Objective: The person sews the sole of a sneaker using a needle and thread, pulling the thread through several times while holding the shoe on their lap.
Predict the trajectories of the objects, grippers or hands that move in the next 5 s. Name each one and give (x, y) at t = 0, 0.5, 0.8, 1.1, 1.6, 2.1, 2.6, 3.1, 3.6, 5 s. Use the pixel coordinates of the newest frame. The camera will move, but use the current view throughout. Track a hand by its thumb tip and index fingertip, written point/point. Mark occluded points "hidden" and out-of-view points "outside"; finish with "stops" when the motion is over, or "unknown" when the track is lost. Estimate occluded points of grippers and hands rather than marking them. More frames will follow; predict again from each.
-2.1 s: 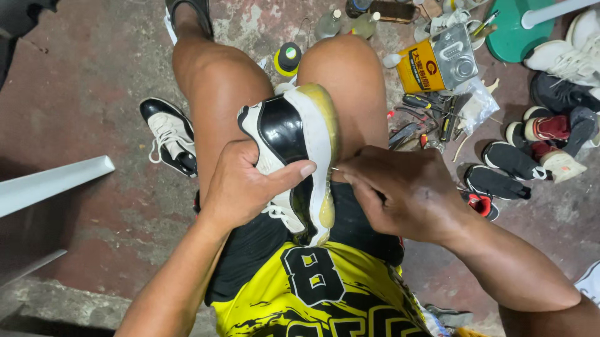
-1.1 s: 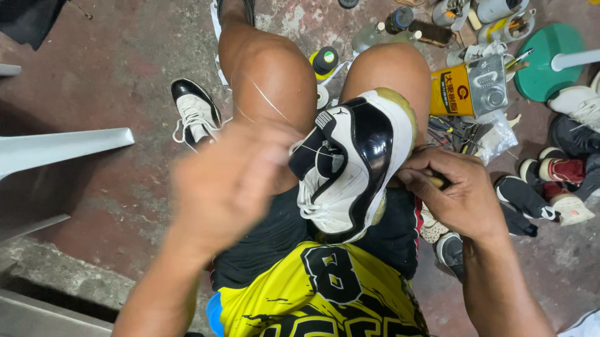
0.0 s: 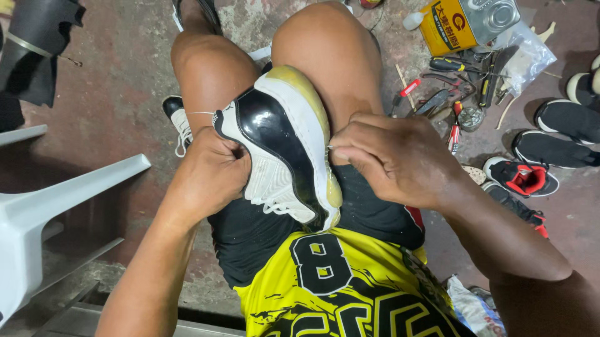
white and black sneaker with yellowed sole: (283, 150) (279, 148) (284, 148) (278, 150) (278, 149) (267, 145) stops
wooden-handled sewing awl: (334, 148) (328, 146) (332, 141) (332, 145) (403, 132) (407, 151) (351, 154) (319, 160) hidden (356, 155)
white sewing thread: (202, 113) (202, 112) (208, 111) (200, 115) (345, 137) (357, 139) (317, 151) (266, 169) (321, 196) (334, 149)
left hand: (251, 149)/(265, 157) (283, 149)/(290, 127) (271, 149)/(285, 136) (252, 156)/(267, 153) (243, 156)/(244, 167) (359, 172)/(358, 145) (286, 163)/(274, 125) (222, 175)/(214, 136) (292, 205)/(299, 166) (269, 160)/(279, 145)
right hand: (340, 155)/(340, 148) (332, 155)/(335, 146) (345, 155)/(347, 148) (324, 161)/(351, 149) (362, 131)/(404, 132) (373, 151)/(418, 152) (329, 154)/(319, 135) (304, 173)/(306, 165) (360, 207)/(356, 198) (356, 153)/(336, 122)

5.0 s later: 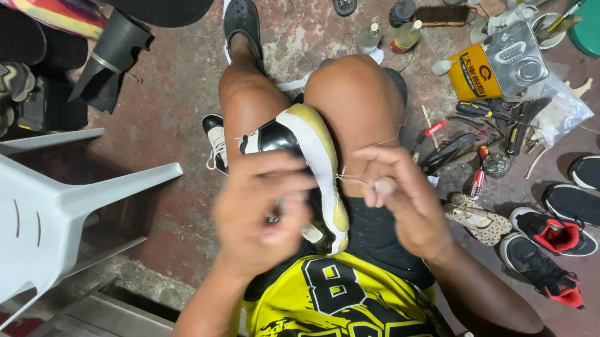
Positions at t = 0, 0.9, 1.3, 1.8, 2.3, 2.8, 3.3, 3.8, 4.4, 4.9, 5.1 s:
white and black sneaker with yellowed sole: (305, 168) (287, 177) (285, 182) (290, 179) (284, 178) (282, 180) (284, 184) (274, 178) stops
wooden-handled sewing awl: (375, 185) (347, 179) (346, 182) (373, 185) (352, 178) (391, 177) (384, 142) (366, 171) (347, 203) (353, 206) (342, 192)
white sewing thread: (354, 178) (334, 171) (206, 175) (341, 171) (340, 175) (359, 163) (342, 170) (344, 185) (317, 189) stops
left hand: (293, 185)/(304, 174) (239, 177)/(210, 204) (155, 162)/(142, 189) (263, 189)/(254, 188) (250, 185)/(232, 196) (262, 191)/(259, 191) (255, 185)/(267, 177) (255, 167)/(261, 174) (242, 168)/(259, 150) (248, 174)/(260, 163) (260, 180)/(268, 165)
right hand: (375, 183)/(358, 153) (304, 199)/(324, 142) (305, 200)/(322, 146) (342, 209)/(369, 124) (327, 198)/(340, 165) (398, 157)/(389, 172) (374, 134)/(375, 161) (386, 168)/(373, 147) (325, 196)/(307, 175) (336, 201)/(316, 173) (348, 201)/(323, 173)

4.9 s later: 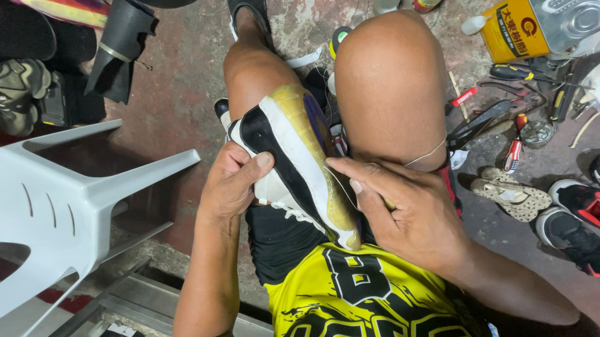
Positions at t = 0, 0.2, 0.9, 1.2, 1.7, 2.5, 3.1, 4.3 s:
white and black sneaker with yellowed sole: (295, 167) (295, 168) (299, 170) (299, 170) (287, 171) (346, 154) (314, 169) (310, 161)
wooden-handled sewing awl: (380, 194) (367, 179) (389, 170) (376, 171) (349, 153) (377, 150) (397, 148) (358, 141)
white sewing thread: (342, 189) (342, 189) (342, 189) (342, 189) (342, 189) (342, 189) (369, 175) (356, 143)
left hand: (265, 161)/(277, 149) (278, 167)/(286, 150) (298, 173)/(301, 160) (301, 171)/(304, 161) (297, 164)/(298, 162) (295, 153)/(299, 141) (264, 152)/(271, 166) (275, 161)/(271, 184)
right hand: (361, 188)/(338, 159) (373, 188)/(346, 158) (379, 177)/(372, 164) (362, 173)/(364, 166) (329, 160)/(336, 154) (398, 110)/(399, 114) (371, 149)/(369, 146) (351, 158)/(371, 140)

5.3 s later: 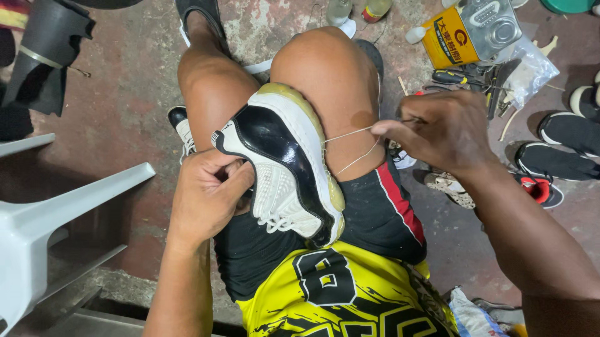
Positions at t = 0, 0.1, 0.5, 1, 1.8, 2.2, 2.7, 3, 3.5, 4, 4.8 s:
white and black sneaker with yellowed sole: (283, 167) (282, 165) (286, 149) (286, 149) (286, 149) (286, 149) (286, 149) (282, 168) (274, 166) (269, 166) (280, 170)
wooden-handled sewing awl: (409, 122) (413, 133) (400, 154) (346, 161) (350, 154) (552, 27) (353, 168) (367, 160) (345, 153) (339, 154) (377, 168)
white sewing thread: (351, 135) (350, 141) (351, 155) (302, 166) (375, 103) (361, 118) (336, 170) (343, 155) (354, 148) (190, 182) (327, 150)
left hand: (254, 166)/(249, 180) (242, 170)/(240, 167) (339, 174)/(350, 145) (291, 154)/(290, 130) (342, 190)/(335, 87) (344, 193)/(324, 90) (314, 170)/(320, 125) (234, 176)/(236, 165) (241, 173)/(223, 187) (135, 185)/(117, 214) (249, 179)/(238, 183)
right hand: (373, 133)/(427, 133) (375, 143)/(426, 142) (364, 163)/(408, 159) (321, 161)/(324, 151) (319, 165)/(325, 157) (528, 46)/(529, 30) (353, 156)/(342, 139) (337, 180)/(333, 131) (301, 179)/(316, 122) (296, 178)/(310, 125) (349, 202)/(354, 108)

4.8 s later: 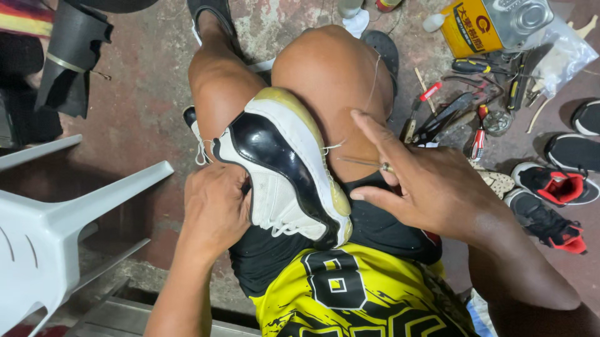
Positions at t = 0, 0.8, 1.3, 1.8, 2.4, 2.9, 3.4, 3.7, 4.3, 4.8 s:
white and black sneaker with yellowed sole: (284, 170) (281, 171) (283, 178) (277, 174) (271, 174) (276, 175) (281, 175) (275, 176) (283, 178) (312, 174)
wooden-handled sewing awl: (382, 167) (412, 141) (372, 127) (394, 142) (364, 197) (345, 179) (324, 164) (311, 166) (353, 157) (383, 150)
white sewing thread: (334, 146) (361, 145) (334, 164) (340, 147) (361, 106) (361, 106) (361, 106) (361, 106) (257, 183) (195, 192)
left hand: (254, 180)/(243, 184) (255, 183)/(255, 173) (260, 184)/(258, 190) (263, 182)/(265, 159) (249, 182)/(259, 152) (262, 180)/(268, 156) (273, 182)/(274, 181) (269, 183)/(271, 184) (228, 181)/(233, 193) (96, 213)/(119, 210)
right hand: (355, 201)/(357, 105) (414, 130)/(402, 142) (351, 132)/(357, 151) (411, 113)/(375, 114) (338, 187)/(321, 169) (354, 188)/(328, 158) (354, 176)/(335, 161) (329, 170)/(327, 168) (328, 159)/(338, 154) (364, 150)/(362, 147)

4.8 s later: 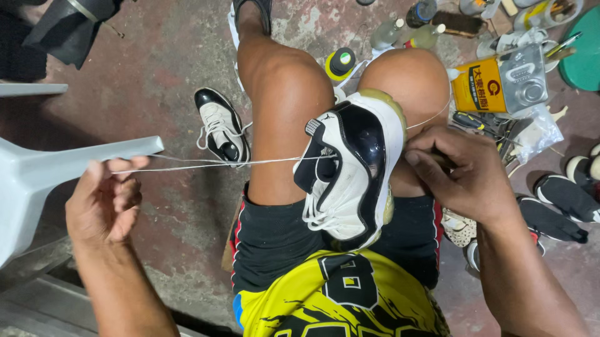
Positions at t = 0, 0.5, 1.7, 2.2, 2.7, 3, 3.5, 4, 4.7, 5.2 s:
white and black sneaker with yellowed sole: (354, 170) (357, 170) (354, 169) (352, 168) (349, 164) (347, 167) (394, 156) stops
wooden-handled sewing awl: (436, 159) (440, 154) (396, 153) (401, 151) (432, 144) (478, 151) (462, 175) (400, 159) (412, 182) (522, 134)
white sewing thread: (220, 164) (321, 162) (412, 113) (418, 110) (389, 144) (397, 149) (400, 168) (332, 159) (389, 111) (393, 128)
left hand: (108, 159)/(133, 163) (303, 172)/(295, 148) (319, 150)/(337, 152) (304, 159)/(303, 179) (303, 154)/(303, 171) (306, 160)/(303, 170) (417, 170)/(423, 158) (321, 161)/(318, 122) (403, 199)/(448, 115) (408, 194)/(428, 95)
right hand: (415, 156)/(415, 153) (418, 150)/(421, 150) (405, 161)/(403, 153) (395, 168)/(412, 151) (387, 157)/(448, 159) (441, 150)/(484, 167) (415, 174)/(464, 180) (378, 169)/(379, 142) (387, 188)/(395, 171) (524, 133)/(520, 126)

